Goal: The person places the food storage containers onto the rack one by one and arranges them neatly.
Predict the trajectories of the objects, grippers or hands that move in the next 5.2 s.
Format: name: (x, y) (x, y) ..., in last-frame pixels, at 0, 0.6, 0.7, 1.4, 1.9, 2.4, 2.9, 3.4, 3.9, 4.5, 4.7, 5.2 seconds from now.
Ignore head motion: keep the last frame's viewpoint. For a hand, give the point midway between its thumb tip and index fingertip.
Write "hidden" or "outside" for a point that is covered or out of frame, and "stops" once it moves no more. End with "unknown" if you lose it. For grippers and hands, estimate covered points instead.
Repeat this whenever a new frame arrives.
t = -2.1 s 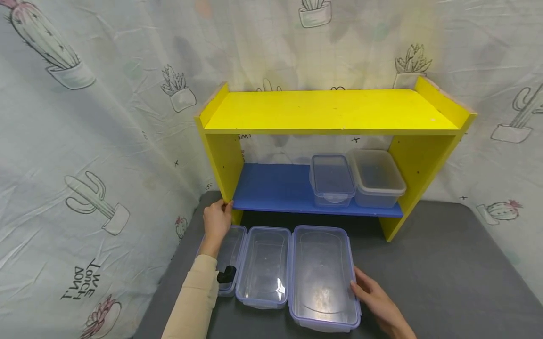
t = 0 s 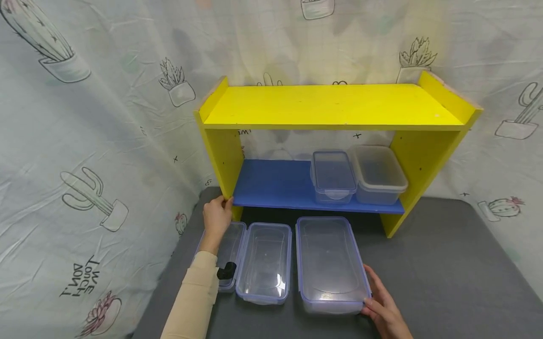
large clear container with blue-rimmed lid: (331, 264) (328, 267) (328, 267) (327, 270) (326, 268) (322, 266) (307, 258) (297, 252) (291, 237) (285, 226) (282, 222) (280, 212)
right hand: (362, 282) (359, 287) (359, 287) (359, 291) (359, 291) (357, 287) (345, 281) (334, 273) (327, 260) (319, 249) (316, 244) (311, 234)

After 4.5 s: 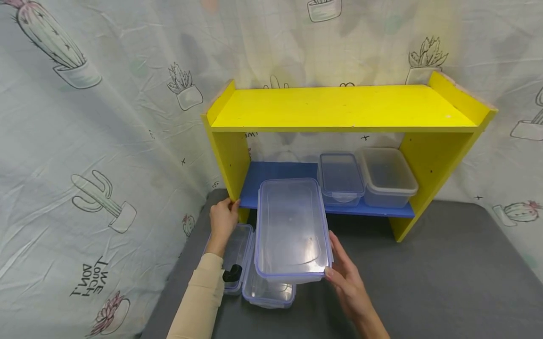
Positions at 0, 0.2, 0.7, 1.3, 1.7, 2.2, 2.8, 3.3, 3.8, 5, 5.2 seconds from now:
large clear container with blue-rimmed lid: (292, 229) (289, 224) (287, 215) (285, 204) (283, 198) (282, 192) (281, 190) (281, 185) (283, 178) (284, 172) (284, 172)
right hand: (326, 252) (323, 247) (318, 237) (313, 224) (312, 218) (311, 210) (281, 228) (282, 221) (281, 215) (303, 211) (307, 215)

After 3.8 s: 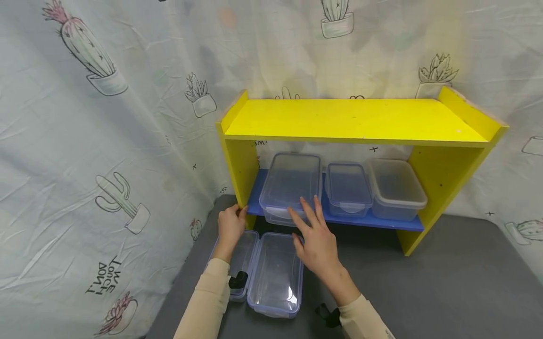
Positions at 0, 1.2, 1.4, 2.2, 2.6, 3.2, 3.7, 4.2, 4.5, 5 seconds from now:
right hand: (289, 222) (311, 218) (315, 223) (297, 260) (291, 285) (294, 288) (294, 282) (301, 278) (307, 279) (308, 285)

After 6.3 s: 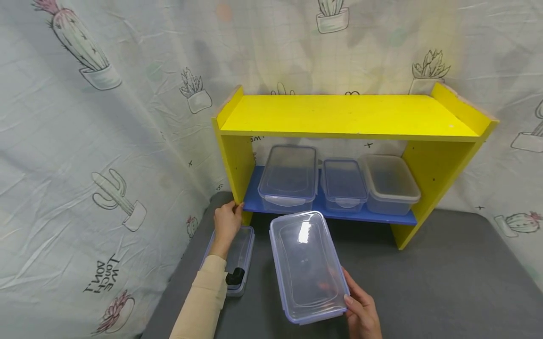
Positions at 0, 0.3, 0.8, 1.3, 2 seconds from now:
medium clear container with blue-rimmed lid: (309, 266) (317, 263) (336, 251) (359, 234) (378, 213)
right hand: (341, 283) (351, 282) (371, 273) (396, 262) (414, 243)

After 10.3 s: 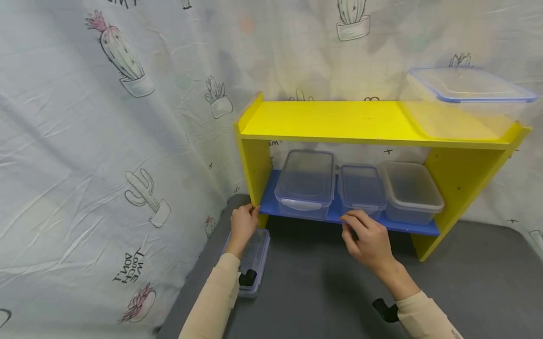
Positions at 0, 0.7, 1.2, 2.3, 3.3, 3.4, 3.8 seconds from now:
left hand: (255, 210) (255, 209) (255, 209) (241, 222) (219, 254) (220, 256) (224, 261)
right hand: (345, 222) (456, 215) (449, 218) (440, 224) stops

